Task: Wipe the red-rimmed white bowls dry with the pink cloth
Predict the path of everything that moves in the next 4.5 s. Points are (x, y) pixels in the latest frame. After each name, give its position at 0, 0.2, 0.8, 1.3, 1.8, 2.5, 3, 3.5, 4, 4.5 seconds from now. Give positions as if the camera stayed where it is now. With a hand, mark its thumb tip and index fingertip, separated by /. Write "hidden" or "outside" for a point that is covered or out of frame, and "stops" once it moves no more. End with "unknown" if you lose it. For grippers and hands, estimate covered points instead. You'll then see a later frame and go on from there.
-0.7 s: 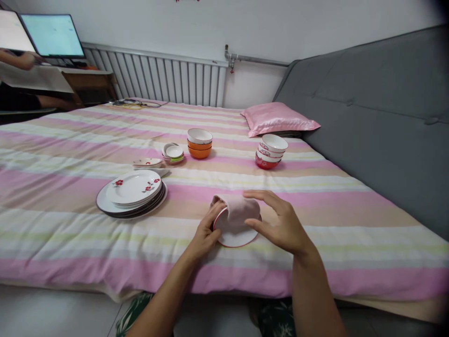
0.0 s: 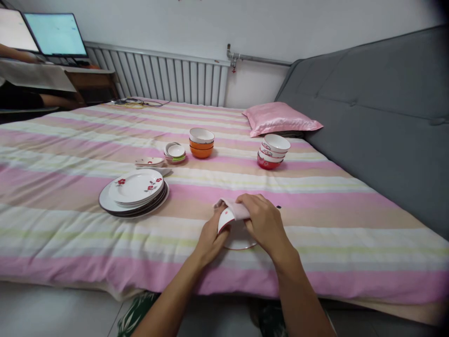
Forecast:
pink cloth: (237, 210) (241, 213) (241, 208) (240, 201) (239, 198) (236, 196) (240, 202) (231, 206) (234, 200) (236, 199)
left hand: (227, 229)/(230, 207) (226, 236)/(230, 208) (226, 237)/(229, 207) (225, 234)/(229, 205) (226, 233)/(231, 205) (225, 232)/(229, 205) (232, 233)/(225, 204) (225, 231)/(224, 207) (223, 230)/(223, 204) (220, 226)/(218, 204)
right hand: (252, 214)/(236, 204) (255, 218)/(234, 202) (251, 219)/(231, 206) (252, 215)/(236, 199) (253, 214)/(239, 199) (254, 214)/(241, 204) (251, 212)/(236, 197) (242, 215)/(226, 202) (245, 216)/(229, 198) (242, 212)/(231, 201)

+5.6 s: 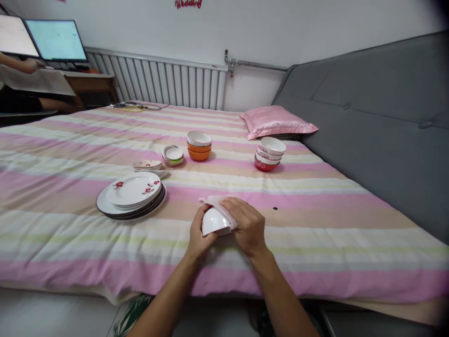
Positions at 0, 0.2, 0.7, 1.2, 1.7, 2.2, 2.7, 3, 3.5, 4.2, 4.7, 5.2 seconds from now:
red-rimmed white bowl: (216, 222) (218, 221) (222, 217) (222, 217) (218, 222) (220, 219) (223, 217) (223, 216) (223, 218) (221, 222) (224, 219) (225, 220)
pink cloth: (223, 209) (225, 206) (236, 202) (238, 204) (228, 209) (232, 206) (238, 203) (239, 203) (241, 205) (235, 212) (241, 205) (244, 205)
right hand: (230, 213)/(219, 203) (235, 214)/(222, 201) (237, 214)/(229, 199) (234, 212)/(228, 202) (235, 212)/(225, 200) (237, 214)/(225, 199) (240, 217)/(229, 199) (237, 214)/(230, 201) (238, 213)/(234, 199) (237, 212)/(227, 200) (239, 216)/(230, 200) (238, 216)/(231, 203)

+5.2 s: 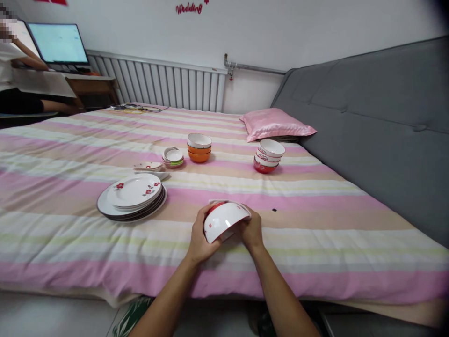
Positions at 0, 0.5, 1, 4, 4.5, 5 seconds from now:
red-rimmed white bowl: (225, 221) (220, 225) (224, 220) (213, 209) (209, 206) (210, 206)
pink cloth: (244, 207) (229, 211) (240, 209) hidden (248, 216) (251, 212)
left hand: (224, 234)/(216, 206) (224, 236)/(216, 206) (223, 238)/(218, 206) (203, 205)/(205, 203) (197, 203)/(201, 200) (197, 203)/(200, 201)

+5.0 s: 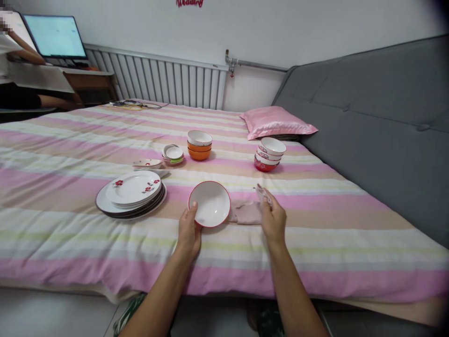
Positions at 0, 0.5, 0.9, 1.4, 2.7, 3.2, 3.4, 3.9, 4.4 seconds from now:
red-rimmed white bowl: (210, 204) (209, 204) (210, 204) (210, 204) (222, 209) stops
pink cloth: (252, 211) (252, 210) (244, 211) (247, 211) (233, 212) hidden hidden hidden hidden
left hand: (197, 201)/(200, 199) (197, 201)/(201, 198) (197, 202)/(200, 199) (198, 201)/(201, 198) (225, 228)/(212, 201) (224, 226)/(212, 201) stops
right hand: (265, 199)/(263, 189) (232, 213)/(230, 202) (247, 211)/(249, 202) (256, 209)/(259, 204) (223, 207)/(230, 198) (222, 221)/(214, 206) (221, 224)/(210, 218) (221, 219)/(215, 222) (223, 225)/(215, 219)

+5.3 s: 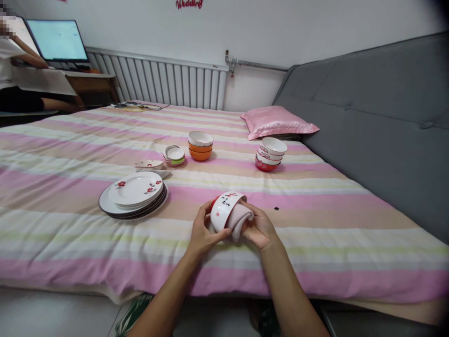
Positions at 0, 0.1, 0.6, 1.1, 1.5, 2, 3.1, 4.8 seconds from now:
pink cloth: (239, 219) (241, 217) (238, 216) (234, 219) (230, 222) (235, 213) (239, 199) hidden
right hand: (239, 203)/(240, 200) (245, 200)/(244, 199) (242, 203)/(236, 199) (238, 201)/(217, 209) (226, 212)/(215, 217) (224, 220)/(223, 234) (227, 217)/(220, 200) (224, 217)/(219, 220)

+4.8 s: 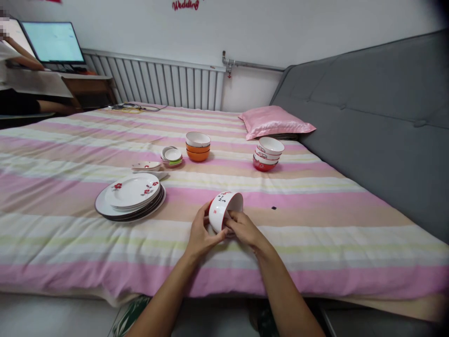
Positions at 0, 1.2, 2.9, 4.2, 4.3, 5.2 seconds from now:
red-rimmed white bowl: (224, 210) (223, 211) hidden (234, 223) (233, 222) (209, 204)
pink cloth: hidden (241, 211) (224, 211) (245, 198) (247, 200) (228, 222)
left hand: (227, 229)/(214, 202) (228, 231)/(214, 203) (231, 241)/(221, 209) (228, 248)/(222, 209) (228, 246)/(219, 208) (204, 217)/(201, 201)
right hand: (221, 218)/(216, 220) (244, 208)/(255, 206) (214, 226)/(212, 212) (249, 196)/(242, 200) (249, 195)/(241, 201) (235, 197)/(222, 192)

